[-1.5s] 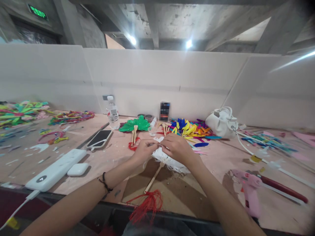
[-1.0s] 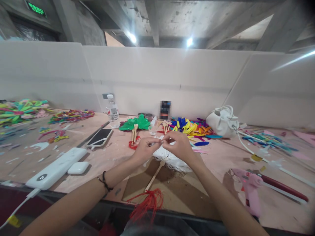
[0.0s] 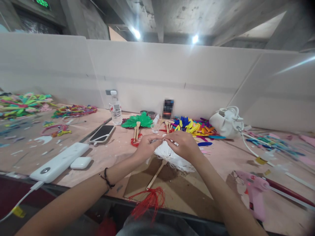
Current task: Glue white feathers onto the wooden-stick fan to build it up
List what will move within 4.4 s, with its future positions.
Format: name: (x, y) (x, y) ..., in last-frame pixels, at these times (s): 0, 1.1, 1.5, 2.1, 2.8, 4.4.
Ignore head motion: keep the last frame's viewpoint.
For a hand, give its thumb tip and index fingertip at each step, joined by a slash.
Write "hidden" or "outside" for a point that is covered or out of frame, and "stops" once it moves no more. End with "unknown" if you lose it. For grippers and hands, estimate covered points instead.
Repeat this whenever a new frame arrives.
white feather: (163, 140) (164, 140) (165, 140) (166, 138) (165, 138) (168, 155)
left hand: (164, 140)/(167, 140) (160, 141)/(166, 142) (162, 142)/(165, 144) (163, 139)/(168, 138) (165, 140)/(169, 142) (177, 154)/(174, 157)
right hand: (167, 139)/(164, 141) (165, 135)/(165, 138) (166, 139)/(165, 142) (170, 134)/(169, 136) (168, 138)/(168, 140) unknown

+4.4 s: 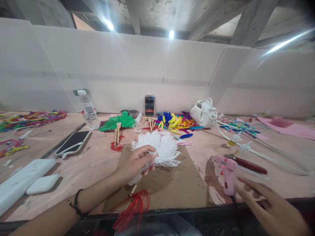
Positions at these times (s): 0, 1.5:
pink hot glue gun: (227, 170) (189, 169)
white feather: (150, 157) (158, 185)
left hand: (158, 155)/(156, 157) (165, 192)/(157, 195)

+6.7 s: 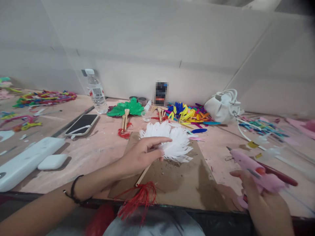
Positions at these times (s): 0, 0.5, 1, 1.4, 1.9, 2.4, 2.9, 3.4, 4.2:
white feather fan with wooden handle and red tassel: (162, 144) (162, 144) (162, 144) (162, 143) (172, 135) (157, 122) (156, 122) (154, 122) (154, 124)
pink hot glue gun: (253, 173) (257, 175) (263, 178) (270, 182) stops
white feather: (158, 147) (155, 164) (160, 133) (178, 109) (221, 87) (186, 100) (183, 103) (178, 105) (178, 104)
left hand: (165, 153)/(172, 147) (161, 151)/(174, 149) (169, 147)/(168, 153) (167, 155)/(155, 153) (163, 143)/(156, 148) (159, 132)/(155, 138) (159, 133)/(154, 146) (156, 132)/(147, 147) (157, 135)/(147, 148)

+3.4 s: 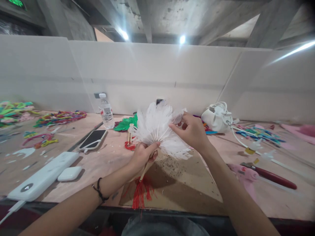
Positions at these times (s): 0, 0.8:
right hand: (171, 124)/(174, 126) (176, 116)/(180, 119)

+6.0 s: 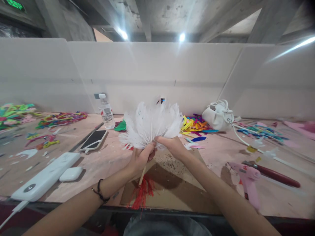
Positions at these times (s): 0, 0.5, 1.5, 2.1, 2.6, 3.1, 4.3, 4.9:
white feather: (172, 128) (169, 123) (172, 118) (177, 120) (173, 122) (171, 123) (175, 120) (174, 121)
right hand: (156, 137)/(153, 133) (156, 136)/(154, 123) (170, 119)/(169, 120) (166, 129)/(166, 121) (161, 137)/(160, 124) (160, 138)/(159, 130) (167, 127)/(167, 118) (176, 115)/(174, 116)

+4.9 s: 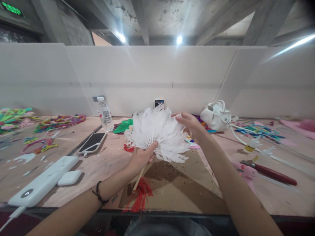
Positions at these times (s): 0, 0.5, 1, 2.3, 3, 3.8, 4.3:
white feather fan with wooden handle and red tassel: (155, 136) (155, 137) (155, 136) (149, 132) (136, 124) (136, 125) (144, 128)
white feather: hidden hidden hidden hidden (174, 147) (171, 129) (169, 132)
left hand: (157, 142)/(152, 153) (160, 143)/(156, 151) (158, 144)/(149, 158) (155, 139)/(147, 148) (142, 130)/(138, 142) (143, 130)/(141, 140) (152, 132)/(152, 146)
right hand: (173, 117)/(172, 117) (165, 131)/(168, 128) (177, 113)/(177, 118) (186, 107)/(177, 120) (182, 149)/(181, 145) (177, 122)/(180, 124) (173, 124)/(174, 118)

